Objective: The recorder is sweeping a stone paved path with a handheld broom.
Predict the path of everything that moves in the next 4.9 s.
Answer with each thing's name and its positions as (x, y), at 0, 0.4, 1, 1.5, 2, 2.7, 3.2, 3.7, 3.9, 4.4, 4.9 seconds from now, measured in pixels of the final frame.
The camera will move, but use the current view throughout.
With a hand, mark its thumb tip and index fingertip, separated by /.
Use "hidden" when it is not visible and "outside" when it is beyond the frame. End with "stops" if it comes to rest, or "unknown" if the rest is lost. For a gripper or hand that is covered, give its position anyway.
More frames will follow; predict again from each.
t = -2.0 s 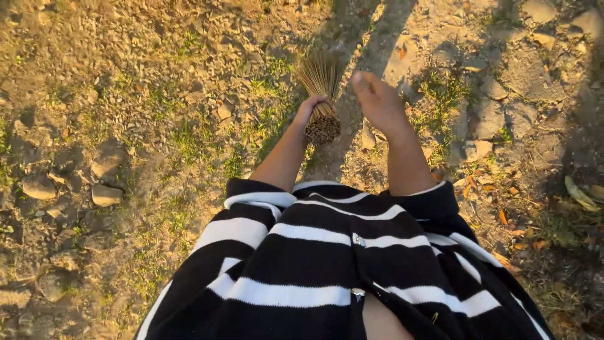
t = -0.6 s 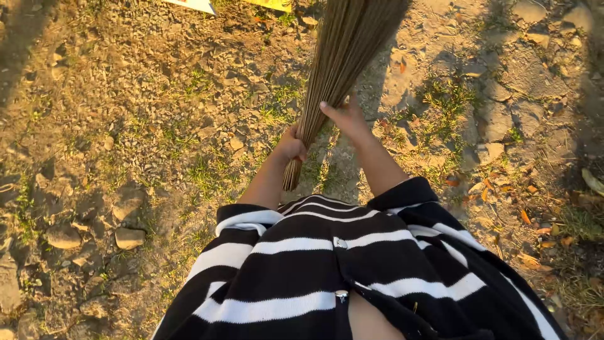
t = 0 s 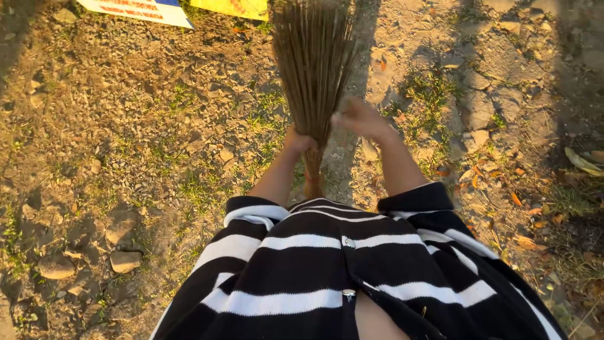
stick broom with red band: (312, 94) (328, 111) (274, 101) (297, 122) (276, 148) (273, 108) (247, 80) (291, 100) (281, 102) (292, 105) (294, 104)
left hand: (319, 145)/(308, 125) (311, 160)/(309, 141) (302, 128)/(291, 118) (308, 123)/(293, 125) (268, 154)/(269, 163) (260, 121)/(264, 131) (246, 110)/(250, 118) (248, 115)/(254, 122) (257, 117)/(259, 124) (276, 121)/(277, 127) (278, 116)/(280, 121)
right hand: (333, 119)/(341, 101) (376, 43)/(378, 41) (345, 138)/(354, 112) (328, 173)/(327, 166) (282, 163)/(281, 164) (271, 126)/(273, 135) (248, 91)/(245, 99) (266, 120)/(274, 119) (285, 113)/(281, 122) (291, 120)/(288, 123) (284, 122)/(287, 126)

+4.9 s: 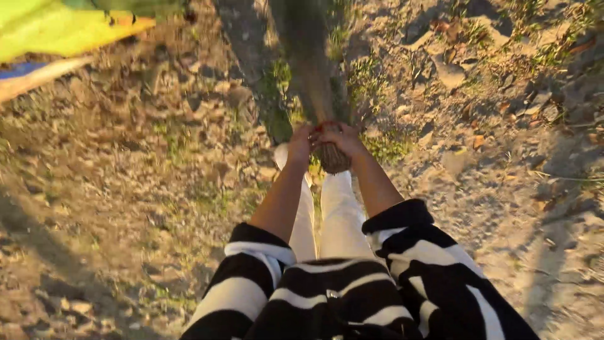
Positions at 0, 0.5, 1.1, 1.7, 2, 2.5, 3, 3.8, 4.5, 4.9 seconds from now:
stick broom with red band: (316, 90) (337, 88) (332, 13) outside outside outside outside outside outside outside
left hand: (307, 125)/(311, 125) (316, 129)/(321, 129) (312, 73)/(319, 77) (299, 46)/(308, 54) (311, 32)/(318, 36) (281, 42)/(293, 37) (258, 26)/(268, 23) (265, 28)/(276, 26) outside outside
right hand: (322, 135)/(323, 124) (340, 140)/(347, 129) (334, 73)/(334, 65) (353, 15)/(368, 1) outside (278, 13)/(272, 24) outside outside outside outside

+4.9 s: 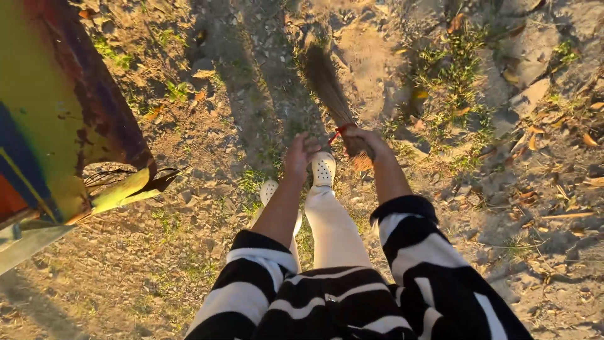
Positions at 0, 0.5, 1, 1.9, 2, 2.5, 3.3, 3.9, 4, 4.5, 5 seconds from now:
stick broom with red band: (333, 102) (284, 64) (231, 41) (330, 16) (367, 4) outside outside outside outside outside outside
left hand: (298, 134)/(307, 131) (265, 112)/(275, 108) (226, 113)/(238, 109) (293, 62)/(303, 64) (304, 55)/(315, 60) (346, 14)/(354, 30) outside outside outside outside outside
right hand: (348, 132)/(345, 132) (284, 112)/(289, 104) (233, 84)/(240, 83) (353, 41)/(349, 48) (378, 31)/(370, 40) (377, 28)/(366, 43) outside outside outside outside outside

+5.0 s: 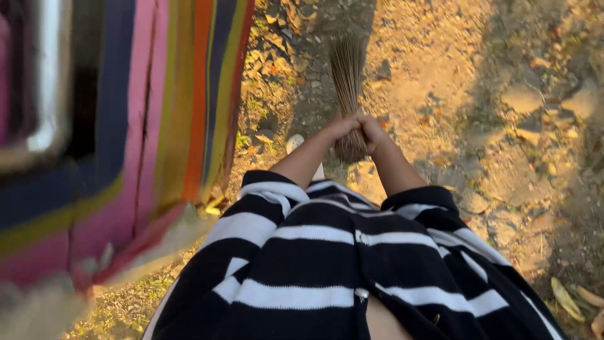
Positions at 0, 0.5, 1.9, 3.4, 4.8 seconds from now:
stick broom with red band: (347, 99) (324, 102) (317, 108) (414, 134) (430, 197)
left hand: (359, 124)/(355, 120) (319, 111)/(320, 113) (312, 123)/(311, 128) (340, 129)/(341, 134) (392, 198)/(388, 201)
right hand: (351, 112)/(340, 119) (321, 124)/(320, 128) (319, 124)/(314, 126) (389, 145)/(390, 145) (413, 215)/(414, 213)

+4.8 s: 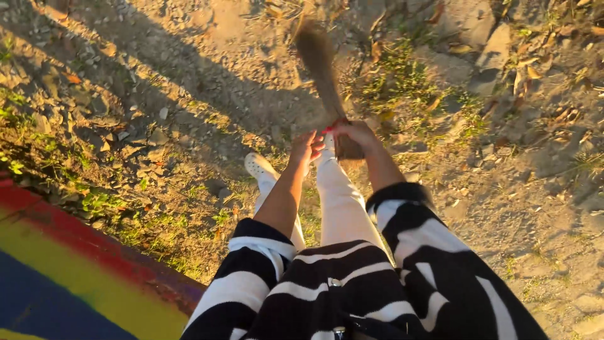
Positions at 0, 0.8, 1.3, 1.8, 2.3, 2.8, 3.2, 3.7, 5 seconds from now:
stick broom with red band: (328, 93) (432, 64) (272, 57) outside outside outside (383, 18) (425, 13) outside
left hand: (312, 130)/(316, 133) (315, 107)/(319, 108) (267, 79)/(273, 83) (260, 70)/(267, 77) (270, 55)/(276, 60) (296, 46)/(299, 53) (326, 42)/(330, 47) (348, 39)/(347, 45) outside
right hand: (336, 130)/(336, 123) (395, 108)/(402, 103) (284, 75)/(283, 79) (283, 40)/(286, 32) (316, 30)/(338, 18) (365, 22)/(363, 25) (382, 46)/(379, 58) (421, 38)/(418, 51) outside

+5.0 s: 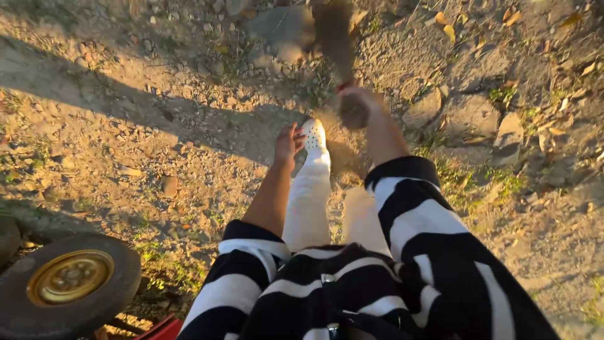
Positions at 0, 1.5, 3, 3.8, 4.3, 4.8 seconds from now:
stick broom with red band: (343, 61) (415, 68) (356, 33) outside outside outside
left hand: (294, 124)/(297, 124) (364, 115)/(363, 116) (338, 69)/(342, 73) (342, 47)/(345, 52) (382, 34)/(381, 40) (445, 39)/(443, 44)
right hand: (339, 94)/(340, 106) (412, 113)/(408, 117) (365, 64)/(359, 72) (443, 15)/(443, 18) outside (506, 23)/(494, 38)

